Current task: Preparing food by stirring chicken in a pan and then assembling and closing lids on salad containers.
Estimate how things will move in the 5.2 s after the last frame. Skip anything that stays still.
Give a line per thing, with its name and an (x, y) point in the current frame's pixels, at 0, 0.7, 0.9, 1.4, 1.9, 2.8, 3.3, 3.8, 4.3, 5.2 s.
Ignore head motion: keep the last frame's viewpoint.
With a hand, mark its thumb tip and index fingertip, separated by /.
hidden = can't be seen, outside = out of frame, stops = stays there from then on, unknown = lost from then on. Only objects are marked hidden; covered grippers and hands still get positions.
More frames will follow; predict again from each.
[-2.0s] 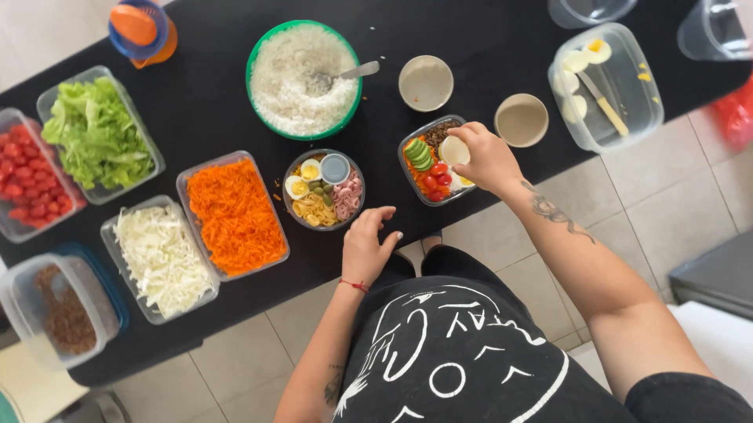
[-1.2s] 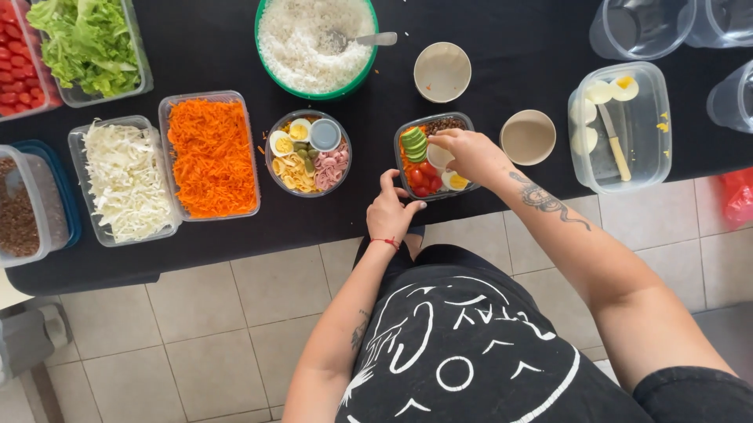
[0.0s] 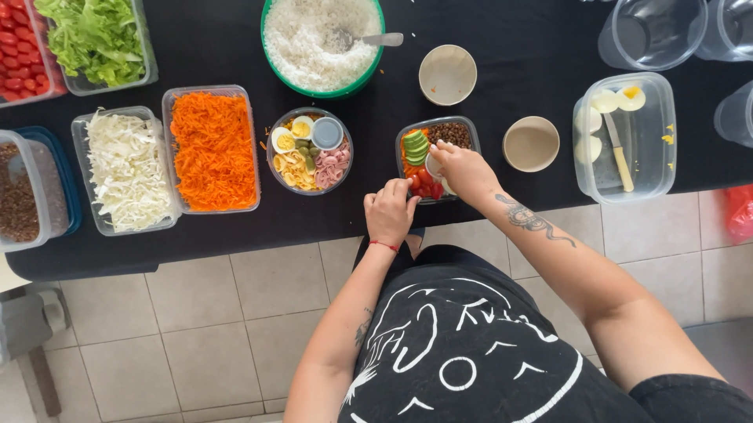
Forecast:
left hand: (417, 199)/(408, 182) (415, 201)/(407, 179) (432, 208)/(422, 181) (438, 202)/(438, 195) (388, 235)/(416, 243) outside outside outside outside outside
right hand: (443, 172)/(433, 152) (444, 171)/(436, 146) (466, 157)/(463, 138) (475, 202)/(484, 167) (387, 245)/(372, 235) outside outside outside outside outside

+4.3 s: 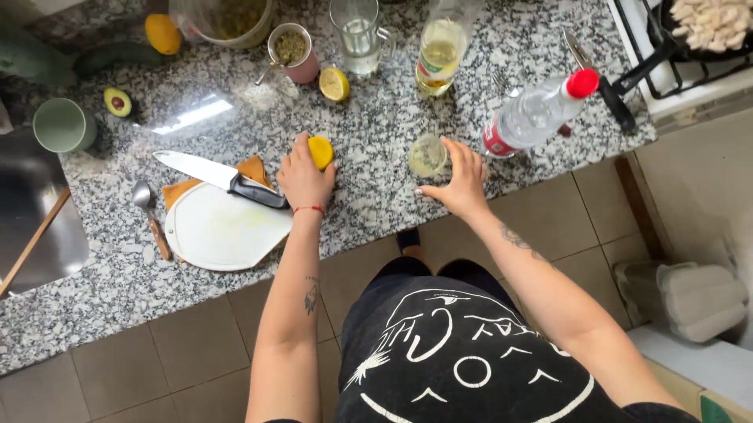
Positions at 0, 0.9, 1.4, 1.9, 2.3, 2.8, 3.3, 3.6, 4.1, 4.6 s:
yellow jar lid: (318, 152) (434, 145) (431, 152) (465, 166) (444, 130) (456, 166) (428, 173) outside outside outside
small glass jar: (427, 156) (453, 152) (454, 154) (480, 185) (451, 162) (465, 194) (445, 190) outside (343, 0) (343, 9)
left hand: (332, 166)/(302, 135) (456, 159)/(426, 113) (455, 163)/(429, 129) (472, 179)/(477, 136) (489, 197)/(448, 121) (484, 215)/(454, 157) (453, 206)/(420, 153) outside outside (338, 123)/(335, 102)
right hand: (422, 190)/(445, 140) (449, 176)/(459, 124) (456, 182)/(462, 130) (506, 175)/(457, 166) (481, 160)/(463, 145) (486, 219)/(469, 154) (455, 199)/(450, 140) (464, 182)/(453, 138) (550, 200)/(545, 177) (639, 163)/(629, 163)

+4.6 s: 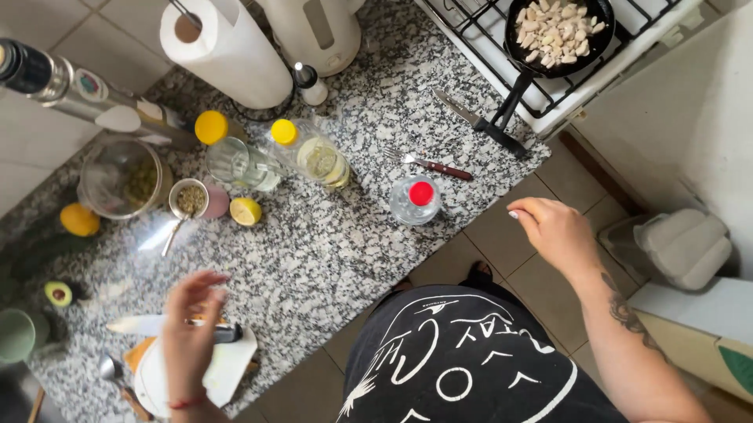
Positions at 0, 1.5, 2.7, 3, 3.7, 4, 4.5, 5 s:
fork with wooden handle: (429, 165) (627, 28) (612, 2) outside outside outside outside (625, 4)
black frying pan with chicken: (559, 32) (572, 16) (542, 43) stops
left hand: (222, 295)/(213, 277) (570, 104)/(555, 86) (555, 111)/(549, 95) stops
right hand: (517, 213)/(512, 211) (674, 16)/(665, 12) outside outside outside outside outside outside

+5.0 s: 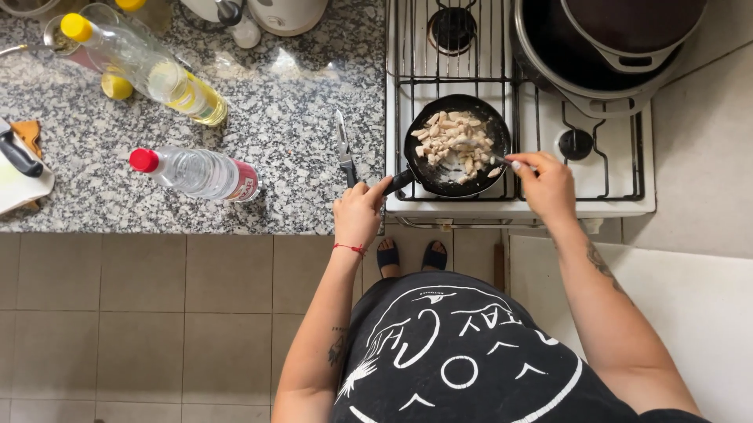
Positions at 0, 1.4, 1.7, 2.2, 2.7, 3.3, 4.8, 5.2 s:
fork with wooden handle: (497, 160) (488, 147) (458, 154) (494, 163) (520, 163) (501, 159) (536, 157) (491, 149)
right hand: (515, 168)/(508, 159) (510, 155)/(502, 151) (482, 160)/(471, 156) (509, 171)/(500, 165) (539, 177)/(528, 169) (523, 171)/(510, 161) (572, 151)/(556, 153) (508, 156)/(503, 148)

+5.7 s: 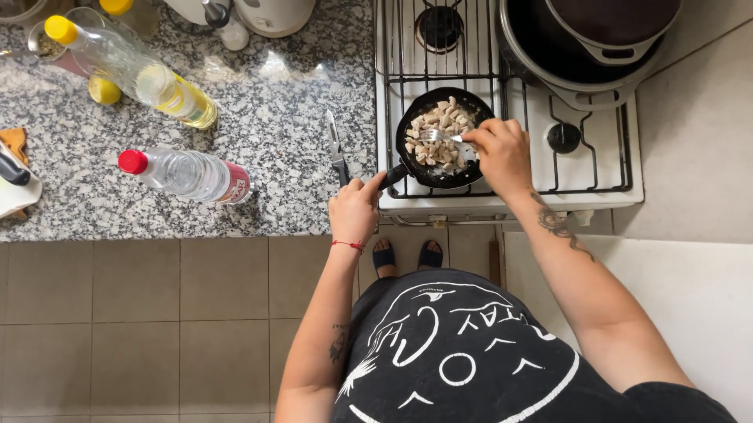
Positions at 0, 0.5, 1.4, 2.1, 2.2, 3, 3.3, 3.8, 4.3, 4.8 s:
fork with wooden handle: (453, 137) (450, 126) (488, 108) (503, 133) (482, 148) (486, 161) (487, 150) (486, 156) (492, 144) (482, 133)
right hand: (477, 141)/(467, 140) (473, 130)/(462, 128) (507, 117)/(498, 112) (525, 144)/(516, 141) (499, 154)/(491, 149) (496, 164)/(487, 156) (515, 161)/(510, 149) (505, 166)/(499, 156) (519, 158)/(511, 149) (503, 144)/(495, 134)

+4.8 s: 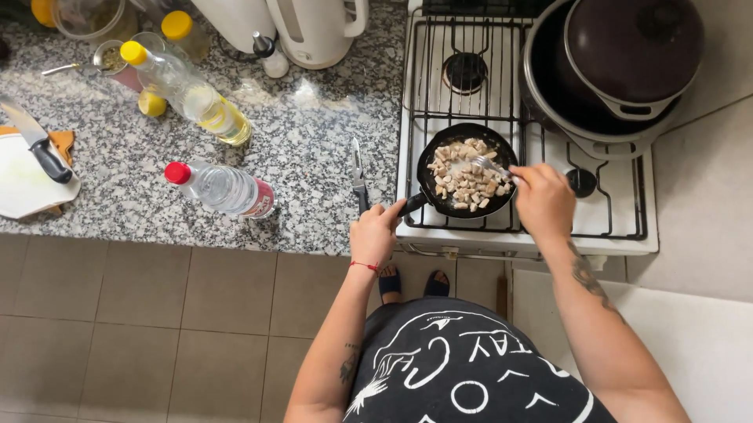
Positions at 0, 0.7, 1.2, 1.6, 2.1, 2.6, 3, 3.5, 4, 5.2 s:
fork with wooden handle: (500, 170) (497, 187) (504, 160) (522, 162) (504, 182) (514, 202) (496, 188) (501, 185) (501, 175) (507, 206)
left hand: (398, 219)/(402, 204) (398, 217)/(404, 201) (398, 219)/(403, 202) (398, 220)/(403, 202) (422, 234)/(416, 226) (441, 245)/(434, 235) (435, 240)/(428, 231) (420, 238)/(416, 226) (415, 231)/(410, 220) (409, 225)/(404, 214)
right hand: (520, 182)/(513, 173) (515, 198)/(506, 188) (516, 166)/(507, 162) (546, 174)/(538, 165) (522, 191)/(511, 185) (527, 213)/(516, 205) (514, 204)/(499, 190) (529, 199)/(516, 190) (530, 186)/(512, 178) (528, 207)/(519, 201)

